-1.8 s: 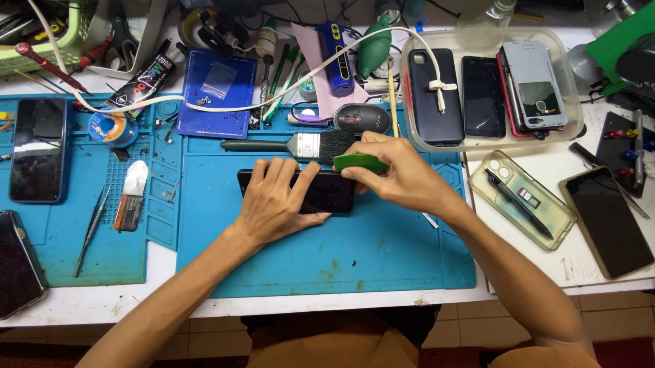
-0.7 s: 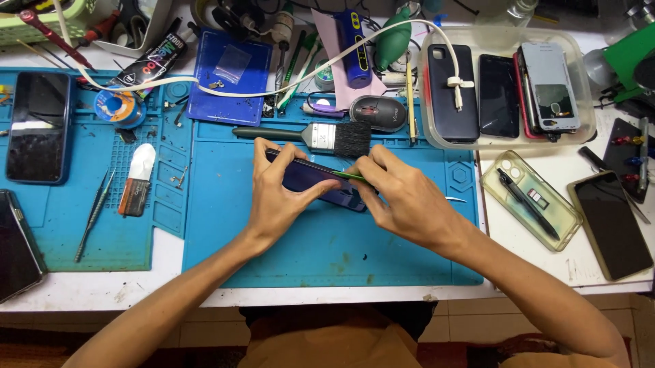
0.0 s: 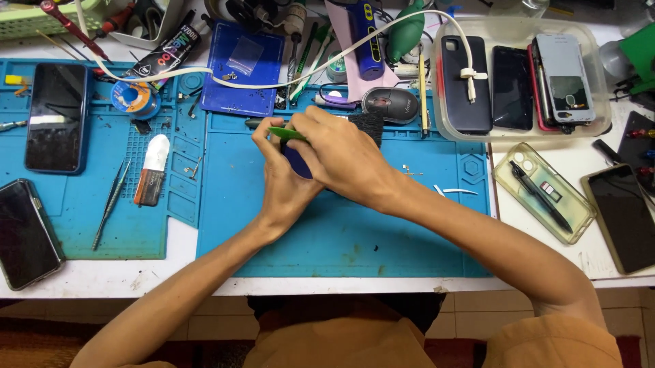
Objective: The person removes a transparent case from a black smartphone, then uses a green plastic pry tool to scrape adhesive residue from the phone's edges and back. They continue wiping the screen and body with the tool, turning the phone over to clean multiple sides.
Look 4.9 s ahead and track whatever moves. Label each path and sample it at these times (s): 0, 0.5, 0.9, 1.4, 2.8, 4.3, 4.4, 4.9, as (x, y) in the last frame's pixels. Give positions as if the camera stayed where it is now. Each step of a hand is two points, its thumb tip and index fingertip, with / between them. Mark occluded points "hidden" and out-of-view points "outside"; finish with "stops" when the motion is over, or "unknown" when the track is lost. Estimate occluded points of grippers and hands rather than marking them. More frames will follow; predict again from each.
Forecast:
black smartphone: (301, 162) (345, 184) (330, 186) (327, 151) (331, 161) (342, 197) stops
green plastic pry tool: (288, 135) (414, 189) (416, 180) (416, 180) hidden (400, 189) (400, 187) (396, 178)
left hand: (337, 163)/(282, 122) (352, 190)/(319, 157) (339, 197)/(309, 153) (337, 172)/(294, 86) (339, 178)/(307, 96) (353, 226)/(333, 149) (353, 225)/(334, 149) (345, 227)/(332, 154)
right hand: (295, 139)/(294, 135) (407, 204)/(405, 182) (370, 223)/(338, 178) (347, 219)/(338, 149) (360, 227)/(344, 179) (389, 177)/(390, 180) (387, 174)/(389, 182) (382, 170)/(375, 170)

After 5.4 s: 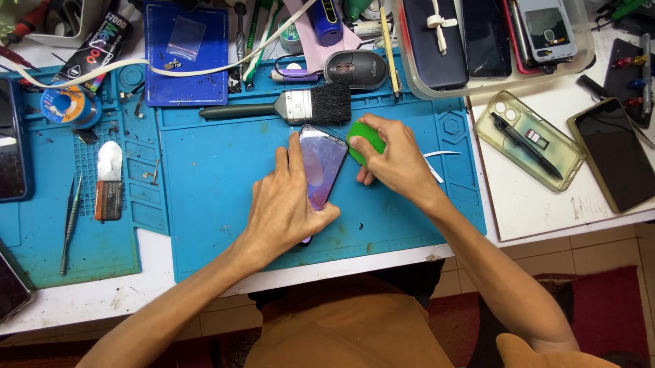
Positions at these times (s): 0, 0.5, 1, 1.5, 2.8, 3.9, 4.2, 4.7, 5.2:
black smartphone: (316, 182) (316, 178) (315, 182) (336, 203) (318, 199) (326, 177) (312, 168) (302, 154) (304, 148)
green plastic pry tool: (364, 142) (358, 135) (360, 139) (387, 186) (398, 160) (383, 155) stops
left hand: (323, 209)/(296, 134) (324, 206)/(297, 131) (323, 208)/(295, 132) (338, 235)/(325, 154) (320, 225)/(320, 142) (331, 200)/(327, 107) (319, 188)/(305, 93) (288, 172)/(302, 86) (313, 164)/(273, 81)
right hand: (353, 140)/(344, 139) (353, 137)/(352, 136) (350, 133)/(350, 141) (389, 178)/(384, 186) (385, 140)/(381, 156) (368, 88)/(365, 87) (376, 118)/(372, 122) (368, 128)/(389, 125) (321, 217)/(306, 126)

